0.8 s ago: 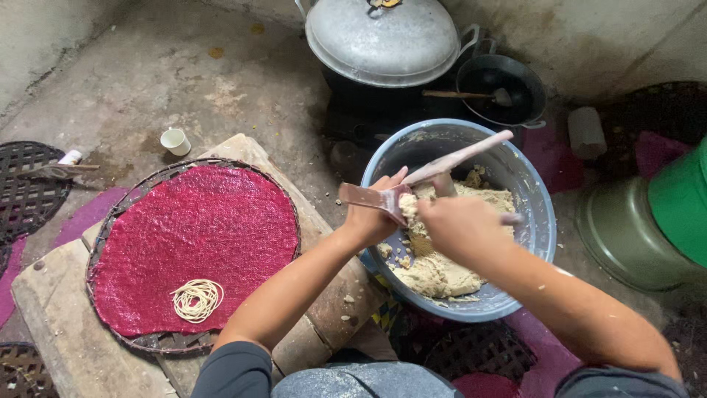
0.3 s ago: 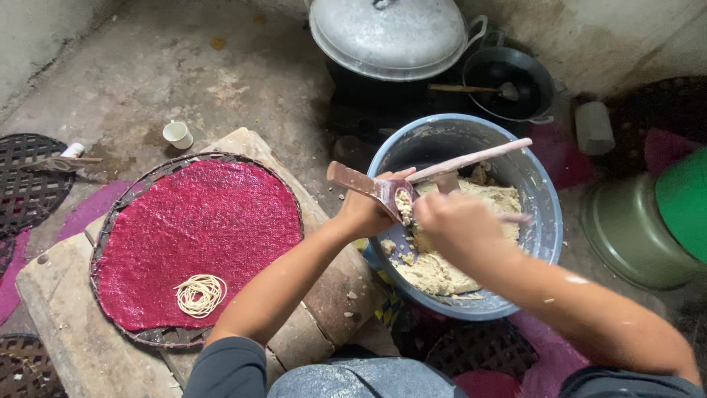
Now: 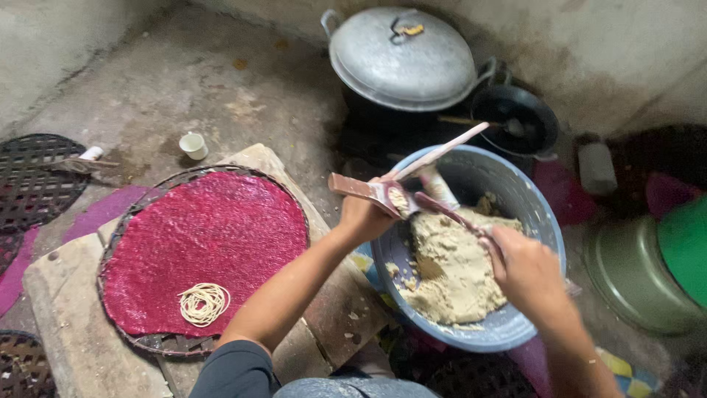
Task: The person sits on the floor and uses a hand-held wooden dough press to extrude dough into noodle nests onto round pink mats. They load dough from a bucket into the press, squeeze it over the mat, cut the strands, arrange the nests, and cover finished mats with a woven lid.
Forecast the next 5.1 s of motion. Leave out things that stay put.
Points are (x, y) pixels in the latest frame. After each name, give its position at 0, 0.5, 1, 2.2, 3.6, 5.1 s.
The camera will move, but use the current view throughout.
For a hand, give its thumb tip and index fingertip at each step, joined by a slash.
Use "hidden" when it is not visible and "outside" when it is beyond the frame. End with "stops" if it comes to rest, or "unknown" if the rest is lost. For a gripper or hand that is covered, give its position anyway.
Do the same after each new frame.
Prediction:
wooden dough press: (398, 192) (394, 159) (317, 246) (322, 242) (177, 271) (212, 235)
reddish dough spatula: (458, 219) (454, 232) (428, 237) stops
round woven tray with pink mat: (204, 260) (204, 260) (204, 260) (211, 234) (178, 251) (178, 251)
left hand: (407, 214)/(402, 183) (402, 182)/(394, 152) (297, 296)/(307, 266) (106, 253)/(82, 242) (15, 302)/(30, 284) (160, 306)/(160, 279)
right hand: (478, 242)/(479, 237) (456, 250)/(459, 233) (359, 220)/(321, 182) (339, 299)/(332, 265) (230, 249)/(259, 249) (241, 236)/(253, 237)

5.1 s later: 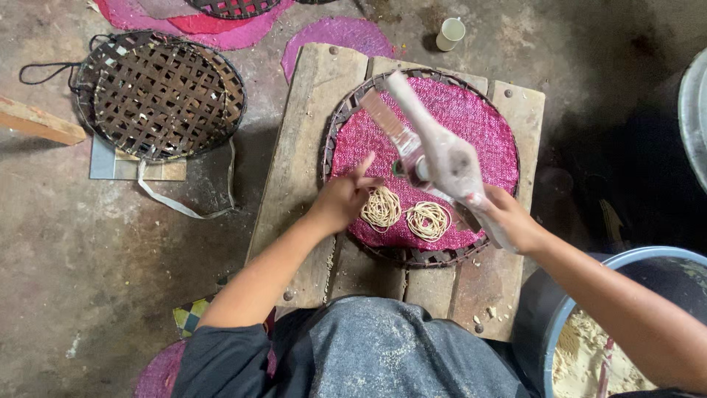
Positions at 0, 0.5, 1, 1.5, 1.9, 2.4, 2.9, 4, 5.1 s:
wooden dough press: (440, 166) (483, 191) (532, 206) (522, 203) (473, 175) (395, 128) (386, 111) (424, 105) (413, 84)
left hand: (364, 186)/(375, 162) (374, 240)/(374, 235) (368, 206)/(364, 208) (357, 189)/(367, 185) (355, 165)/(372, 145) (291, 51)/(315, 58) (279, 32)/(305, 45) (317, 100)/(349, 109) outside/(349, 16)
right hand: (471, 195)/(462, 194) (517, 249)/(455, 210) (555, 272)/(478, 220) (551, 268)/(474, 224) (507, 221)/(451, 211) (434, 147)/(429, 171) (417, 135)/(432, 166) (450, 126)/(439, 146) (442, 97)/(443, 126)

